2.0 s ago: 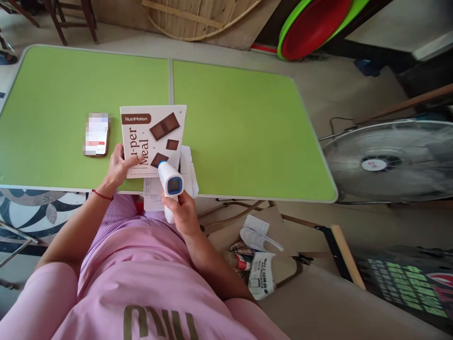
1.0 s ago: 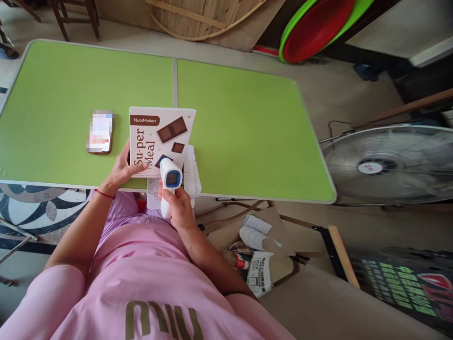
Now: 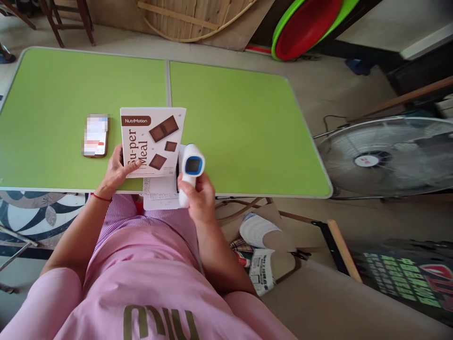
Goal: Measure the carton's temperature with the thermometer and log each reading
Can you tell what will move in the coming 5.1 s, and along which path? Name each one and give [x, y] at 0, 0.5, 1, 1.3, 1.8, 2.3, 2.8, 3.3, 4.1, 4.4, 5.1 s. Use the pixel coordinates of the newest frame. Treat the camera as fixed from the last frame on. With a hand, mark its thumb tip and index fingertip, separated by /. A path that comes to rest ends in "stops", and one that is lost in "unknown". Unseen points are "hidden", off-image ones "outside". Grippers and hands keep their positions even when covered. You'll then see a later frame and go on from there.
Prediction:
white Su-per Meal carton: [151, 142] [158, 107] stops
white and blue infrared thermometer: [190, 171] [195, 151] [201, 156] stops
black pen: hidden [176, 172] [181, 174] [177, 177] stops
left hand: [142, 162]/[133, 146] [147, 131]/[138, 108] [144, 143]/[128, 130] [145, 175]/[140, 162] [149, 178]/[147, 167] stops
right hand: [177, 179]/[182, 172] [188, 158]/[196, 151] [171, 162]/[172, 158] [167, 169]/[171, 162] [158, 175]/[159, 176] [157, 175]/[157, 176] [157, 175]/[157, 175] [158, 175]/[159, 176] [161, 173]/[162, 177] [161, 173]/[163, 178] [160, 173]/[160, 176]

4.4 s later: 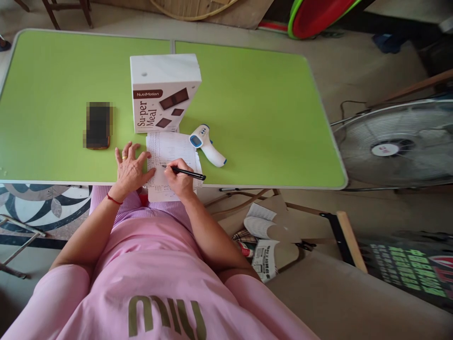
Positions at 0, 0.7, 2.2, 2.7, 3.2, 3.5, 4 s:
white Su-per Meal carton: [163, 94] [163, 94] [163, 94] [160, 93] [157, 92] [154, 116] [155, 126]
white and blue infrared thermometer: [207, 145] [207, 145] [207, 145] [207, 145] [207, 145] [202, 141] [168, 168]
black pen: [184, 172] [183, 172] [184, 170] [189, 167] [177, 166] stops
left hand: [151, 170]/[150, 159] [152, 170]/[150, 159] [146, 133]/[133, 110] unknown
right hand: [165, 165]/[166, 170] [163, 165]/[163, 168] [162, 166]/[164, 169] [167, 162]/[168, 164] [189, 151]/[184, 144] [194, 147]/[201, 143] [155, 177]/[156, 180]

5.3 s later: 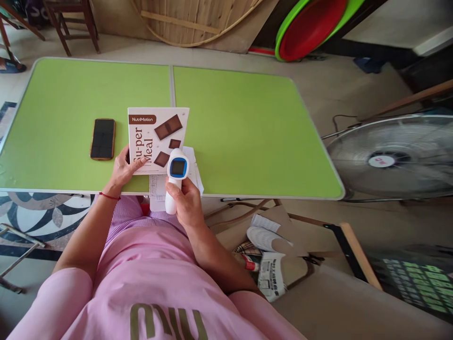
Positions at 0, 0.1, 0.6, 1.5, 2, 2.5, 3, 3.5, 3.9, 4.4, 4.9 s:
white Su-per Meal carton: [157, 141] [157, 140] [162, 105] [163, 109] stops
white and blue infrared thermometer: [176, 175] [176, 174] [200, 153] [206, 157] stops
black pen: [178, 176] [178, 176] [178, 176] [186, 179] [188, 181] [182, 183] stops
left hand: [148, 158]/[141, 150] [147, 159]/[140, 151] [148, 134]/[138, 112] [152, 177]/[147, 169] [154, 181]/[150, 167] stops
right hand: [162, 183]/[162, 182] [165, 182]/[163, 179] [196, 159]/[201, 154] [177, 171]/[174, 165] [164, 176]/[166, 178] [161, 177]/[163, 180] [161, 178]/[163, 180] [162, 178]/[163, 179] stops

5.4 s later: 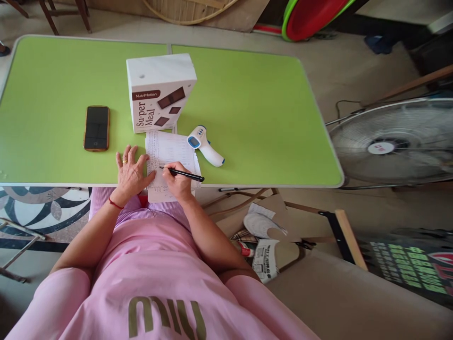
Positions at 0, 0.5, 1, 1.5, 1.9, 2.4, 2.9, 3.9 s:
white Su-per Meal carton: [159, 94] [159, 94] [159, 94] [155, 95] [144, 93] [153, 126] stops
white and blue infrared thermometer: [205, 146] [205, 146] [205, 146] [199, 141] [205, 138] [166, 166] stops
black pen: [183, 173] [182, 173] [184, 163] [179, 163] [179, 163] [179, 163] [179, 163] hidden
left hand: [152, 172]/[148, 160] [152, 172]/[148, 160] [150, 173]/[147, 161] [145, 126]/[132, 101] [138, 124]/[126, 116] [143, 142]/[138, 137] stops
right hand: [162, 167]/[164, 170] [161, 167]/[163, 170] [177, 153]/[168, 150] [193, 151]/[201, 139] [192, 151]/[197, 145] [155, 175]/[156, 176] [156, 173]/[157, 176] [158, 172]/[161, 175]

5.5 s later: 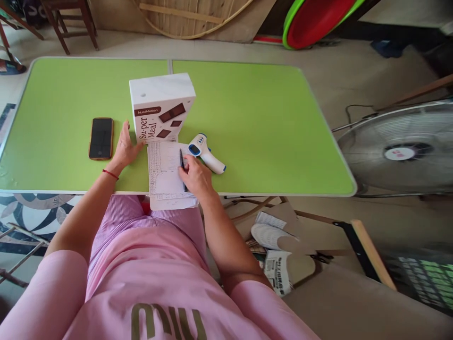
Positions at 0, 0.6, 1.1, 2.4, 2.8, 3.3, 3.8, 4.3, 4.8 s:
black pen: [183, 170] [189, 181] [185, 181] [184, 181] [184, 181] [185, 181] stops
right hand: [175, 164]/[178, 159] [177, 170]/[167, 171] [162, 177]/[162, 179] [164, 177]/[163, 178] [163, 177]/[164, 180] [164, 176]/[165, 179] stops

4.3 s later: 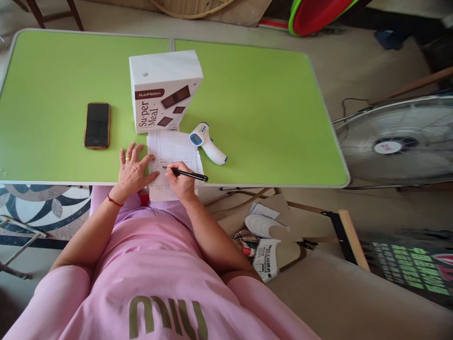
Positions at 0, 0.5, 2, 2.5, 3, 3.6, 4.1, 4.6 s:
white Su-per Meal carton: [163, 92] [163, 92] [152, 88] [161, 88] [164, 101] [158, 98] stops
white and blue infrared thermometer: [207, 144] [207, 144] [207, 144] [202, 135] [204, 135] [194, 138] [173, 141] [173, 140]
black pen: [186, 174] [187, 173] [176, 175] [176, 153] [175, 160] stops
white paper log sheets: [171, 165] [171, 165] [172, 165] [173, 148] stops
left hand: [156, 173]/[153, 160] [156, 173]/[153, 160] [148, 116]/[132, 100] [153, 117]/[138, 100] [154, 131]/[143, 110] [146, 119]/[141, 116] [148, 121]/[148, 113] [149, 120]/[147, 116]
right hand: [166, 167]/[166, 170] [166, 168]/[166, 169] [161, 172]/[163, 161] [162, 152]/[165, 141] [182, 149]/[173, 138] [183, 145]/[178, 142] [165, 144]/[164, 155] [166, 142]/[163, 151]

